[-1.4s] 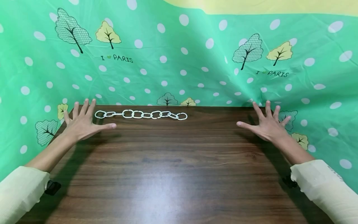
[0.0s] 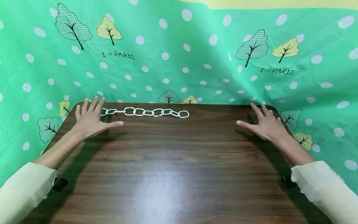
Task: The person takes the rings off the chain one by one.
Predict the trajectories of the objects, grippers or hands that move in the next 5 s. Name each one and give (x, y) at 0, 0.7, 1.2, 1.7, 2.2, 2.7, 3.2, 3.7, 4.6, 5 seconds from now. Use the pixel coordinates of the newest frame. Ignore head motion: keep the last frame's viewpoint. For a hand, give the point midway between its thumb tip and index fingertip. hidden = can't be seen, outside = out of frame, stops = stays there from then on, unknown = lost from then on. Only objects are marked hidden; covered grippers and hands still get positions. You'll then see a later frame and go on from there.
left hand: (116, 109) (126, 111) (133, 111) (140, 112) (147, 114) (155, 112) (162, 114) (170, 114) (178, 116) (180, 116)
right hand: (253, 112) (245, 111) (238, 111) (234, 110) (228, 111) (224, 113) (218, 114) (213, 115) (204, 116) (200, 116)

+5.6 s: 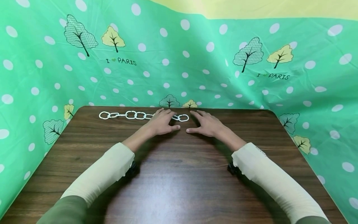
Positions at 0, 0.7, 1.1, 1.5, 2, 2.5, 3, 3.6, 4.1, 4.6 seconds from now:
white plastic ring: (176, 118) hidden hidden hidden hidden hidden (174, 126) (174, 124) stops
right hand: (194, 120) (191, 120) (192, 120) (192, 124) (192, 126) (191, 124) (190, 122) (191, 117) (190, 116) (190, 114)

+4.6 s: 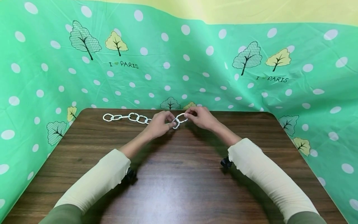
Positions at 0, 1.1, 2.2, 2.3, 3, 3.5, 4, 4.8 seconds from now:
white plastic ring: (182, 118) (183, 117) (182, 118) (182, 118) (186, 116) (194, 117) (206, 116) (219, 115)
white plastic ring: (176, 124) (175, 122) (175, 118) stops
right hand: (191, 116) (192, 115) (190, 115) (190, 115) (196, 113) (205, 115) (216, 115) (228, 113)

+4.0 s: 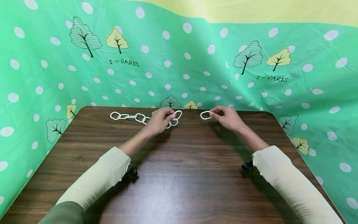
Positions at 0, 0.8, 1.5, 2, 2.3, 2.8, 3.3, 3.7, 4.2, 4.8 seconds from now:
white plastic ring: (206, 115) (219, 114) (224, 117) (227, 119) stops
right hand: (216, 114) (228, 113) (234, 115) (239, 117) (240, 117) (241, 119) (241, 119) (241, 120) (241, 118) (231, 117)

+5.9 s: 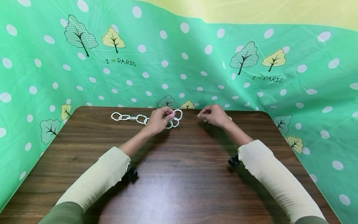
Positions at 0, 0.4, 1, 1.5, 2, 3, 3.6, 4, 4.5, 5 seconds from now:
left hand: (180, 115) (180, 115) (181, 115) (181, 116) (180, 116) (183, 124) (187, 127) (187, 127) (183, 121) (183, 117)
right hand: (204, 116) (197, 117) (188, 116) stops

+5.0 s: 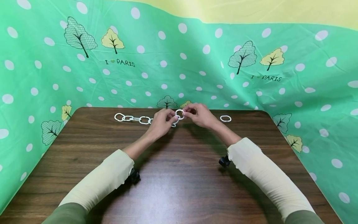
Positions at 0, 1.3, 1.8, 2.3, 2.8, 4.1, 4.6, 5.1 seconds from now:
white plastic ring: (180, 114) (180, 115) (180, 116) (181, 116) (188, 117) (213, 122) (225, 122) (235, 122)
right hand: (188, 114) (188, 114) (188, 115) (189, 115) (195, 115) (221, 120) (234, 121) (244, 121)

